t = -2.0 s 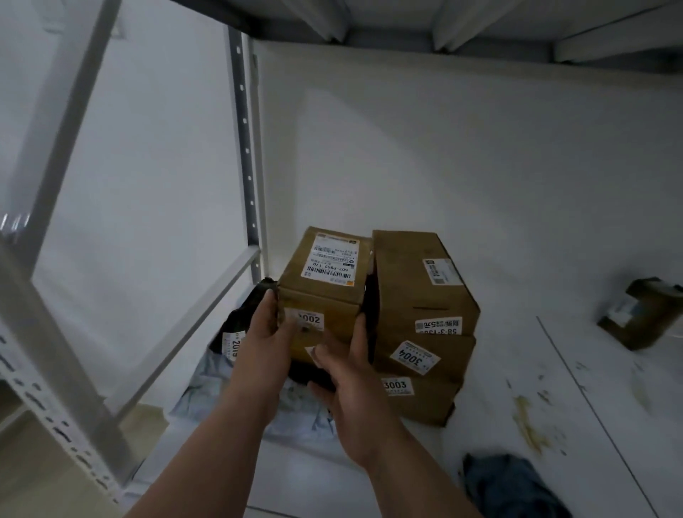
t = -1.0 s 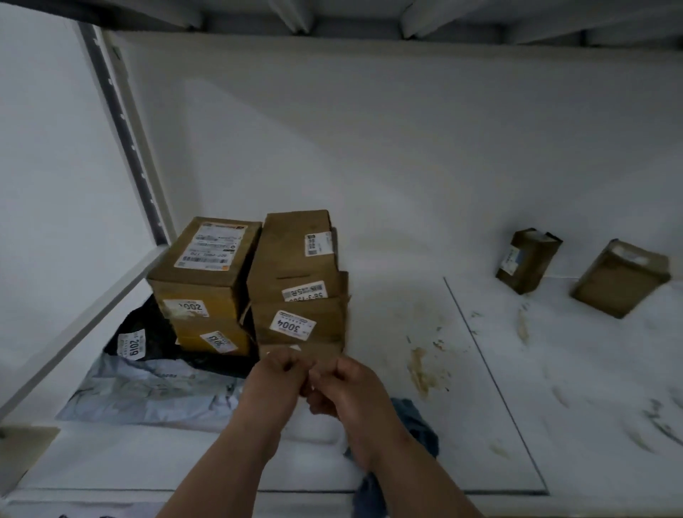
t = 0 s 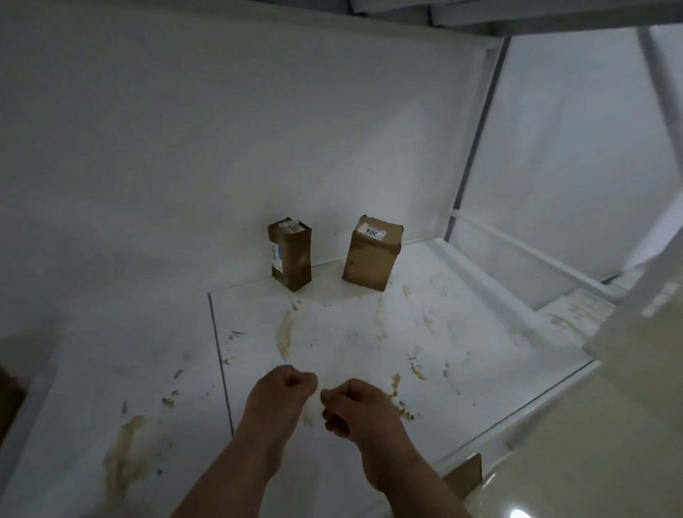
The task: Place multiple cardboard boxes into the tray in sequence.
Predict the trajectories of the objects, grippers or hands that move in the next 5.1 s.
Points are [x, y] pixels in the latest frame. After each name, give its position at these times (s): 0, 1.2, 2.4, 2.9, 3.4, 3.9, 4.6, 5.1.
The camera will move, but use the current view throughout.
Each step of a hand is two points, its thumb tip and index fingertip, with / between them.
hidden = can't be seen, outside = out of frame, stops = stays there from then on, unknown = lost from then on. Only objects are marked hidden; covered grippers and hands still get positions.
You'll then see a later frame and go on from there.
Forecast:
brown cardboard box with large white shipping label: [372, 253] [373, 251] [304, 323] [251, 354] [259, 359] [290, 361] [291, 364] [307, 373]
left hand: [311, 377]/[314, 383] [342, 267]/[347, 271] [270, 353]/[272, 328] [228, 365]/[201, 338] [227, 368]/[237, 330] [265, 376]/[271, 316] [236, 372]/[242, 356] [254, 358]/[280, 377]
right hand: [323, 394]/[326, 407] [389, 247]/[389, 257] [341, 319]/[335, 329] [305, 373]/[289, 369] [302, 394]/[287, 359] [303, 394]/[291, 351] [333, 349]/[318, 343] [342, 350]/[339, 327]

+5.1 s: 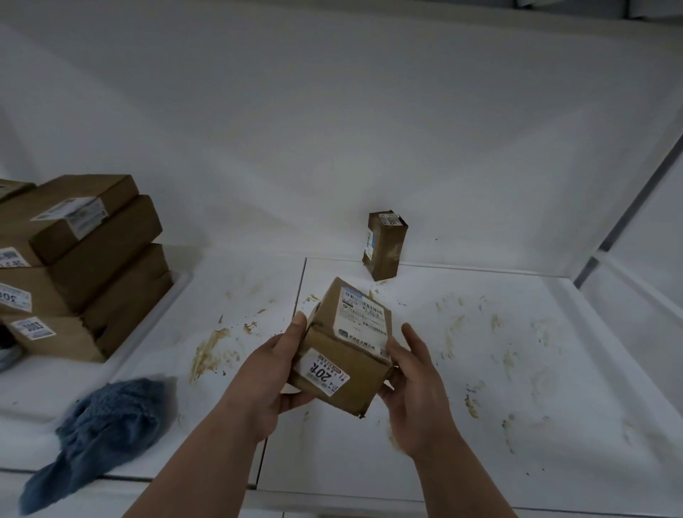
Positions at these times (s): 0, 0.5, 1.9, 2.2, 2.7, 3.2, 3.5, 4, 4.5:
brown cardboard box with large white shipping label: [344, 347] [335, 332] [84, 353] [39, 344] outside outside outside outside outside
left hand: [303, 313]/[321, 340] [308, 335]/[314, 330] outside outside outside outside outside outside outside
right hand: [384, 342]/[392, 321] [377, 351]/[370, 328] [32, 418]/outside outside outside outside outside outside outside

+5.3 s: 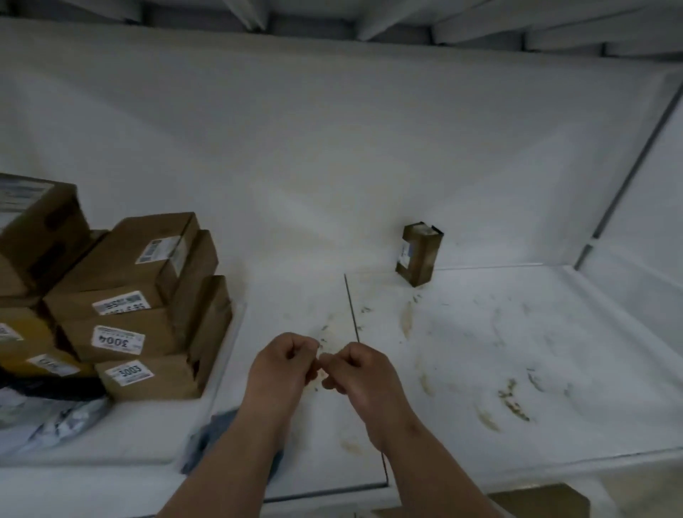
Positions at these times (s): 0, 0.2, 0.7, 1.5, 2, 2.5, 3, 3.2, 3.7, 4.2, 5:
small narrow taped cardboard box labeled 6005: [419, 253] [419, 253] [419, 253] [420, 250] [418, 260] [389, 275] [338, 317] [330, 325] [324, 335] [347, 349] [363, 357]
left hand: [311, 346]/[318, 353] [345, 361]/[358, 344] [368, 334]/[374, 325] [400, 254]/[400, 254] [397, 257]/[397, 255] [368, 265]/[373, 279] [302, 289]/[312, 302] [291, 299]/[295, 311] [276, 313]/[284, 314] [304, 315]/[304, 328] [321, 336]/[329, 339]
right hand: [322, 358]/[327, 373] [376, 360]/[364, 354] [381, 332]/[377, 338] [423, 251]/[420, 251] [427, 255]/[440, 239] [401, 273]/[416, 245] [377, 332]/[360, 298] [366, 343]/[359, 294] [351, 324]/[347, 315] [377, 333]/[369, 332] [400, 363]/[402, 329]

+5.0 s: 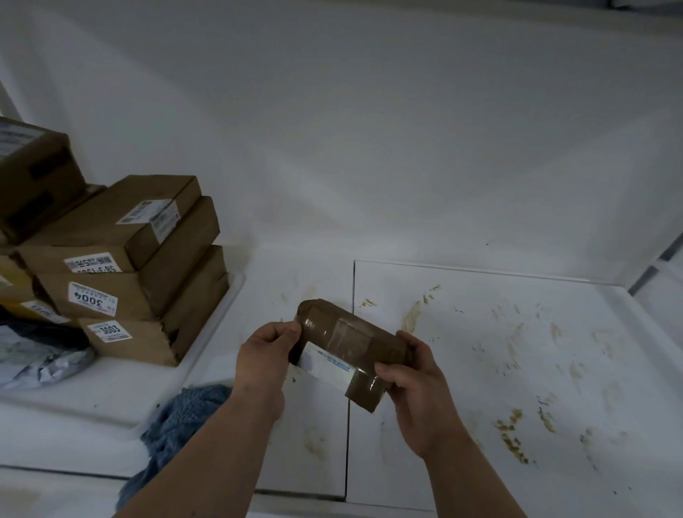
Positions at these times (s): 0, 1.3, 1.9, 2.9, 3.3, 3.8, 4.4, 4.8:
small narrow taped cardboard box labeled 6005: [348, 354] [328, 357] [252, 331] [287, 316] [288, 326] [300, 354] [275, 340] [282, 366]
left hand: [296, 327]/[303, 331] [271, 327]/[275, 329] [230, 351]/[232, 329] [186, 310]/[253, 331] [249, 343]/[270, 346] [255, 347]/[274, 338] [238, 327]/[258, 313] [255, 349]/[283, 328]
right hand: [376, 372]/[388, 333] [382, 364]/[373, 344] [284, 366]/[294, 343] [309, 375]/[329, 341] [301, 376]/[312, 344] [319, 377]/[316, 343] [292, 352]/[308, 339] [268, 351]/[293, 348]

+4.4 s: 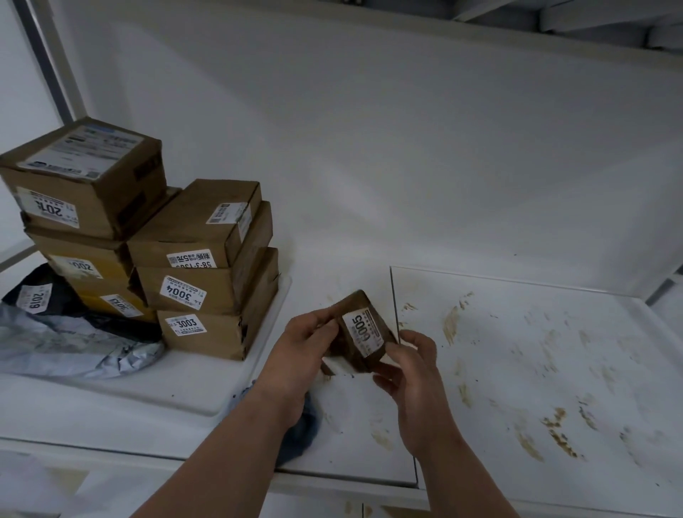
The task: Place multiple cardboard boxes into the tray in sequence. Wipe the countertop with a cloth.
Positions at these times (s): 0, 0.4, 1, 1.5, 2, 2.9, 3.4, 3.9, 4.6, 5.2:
small narrow taped cardboard box labeled 6005: [355, 334] [363, 358] [357, 334] [349, 313] [305, 262] [183, 185] [176, 199] stops
blue cloth: [297, 429] [297, 429] [297, 429] [297, 429] [297, 429] [297, 429] [297, 429] [297, 429] [178, 400] [66, 412]
left hand: [332, 321]/[349, 308] [346, 341]/[373, 322] [315, 331]/[308, 307] [344, 318]/[327, 290] [295, 275]/[276, 260] [139, 210]/[122, 180] [140, 235]/[134, 208] [199, 333]/[184, 360] [256, 392]/[261, 386] [143, 359]/[143, 328]
right hand: [382, 344]/[388, 334] [360, 343]/[371, 342] [389, 349]/[383, 336] [371, 351]/[366, 342] [311, 304]/[327, 276] [173, 240]/[209, 192] [190, 245]/[215, 209] [259, 368]/[270, 351] [273, 351]/[264, 352] [226, 350]/[238, 332]

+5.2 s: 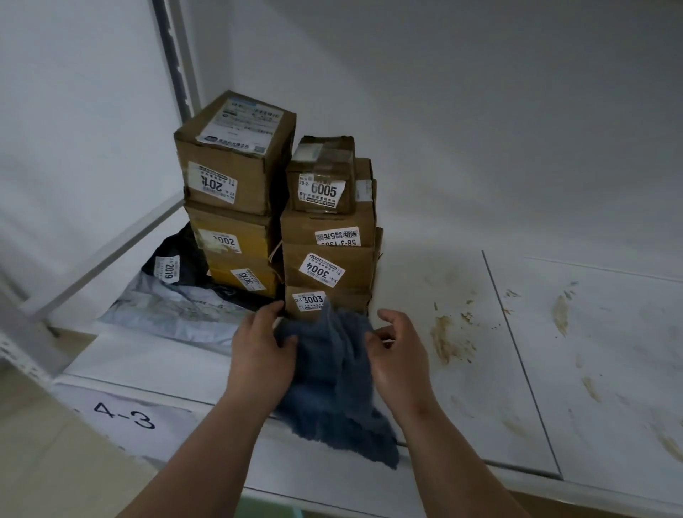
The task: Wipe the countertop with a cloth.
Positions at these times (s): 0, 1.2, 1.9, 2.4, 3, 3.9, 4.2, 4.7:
blue cloth: [333, 382] [391, 393] [395, 420] [364, 420] [371, 385] [265, 375] [295, 383] [381, 402]
left hand: [289, 332]/[283, 302] [404, 364]/[396, 338] [396, 384]/[391, 394] [364, 375]/[369, 380] [353, 339]/[349, 349] [263, 397]/[271, 389] [296, 388]/[295, 394] [395, 393]/[390, 396]
right hand: [367, 328]/[375, 310] [412, 358]/[411, 356] [401, 373]/[396, 356] [369, 356]/[360, 338] [398, 348]/[385, 335] [276, 408]/[265, 394] [314, 408]/[298, 396] [401, 386]/[391, 364]

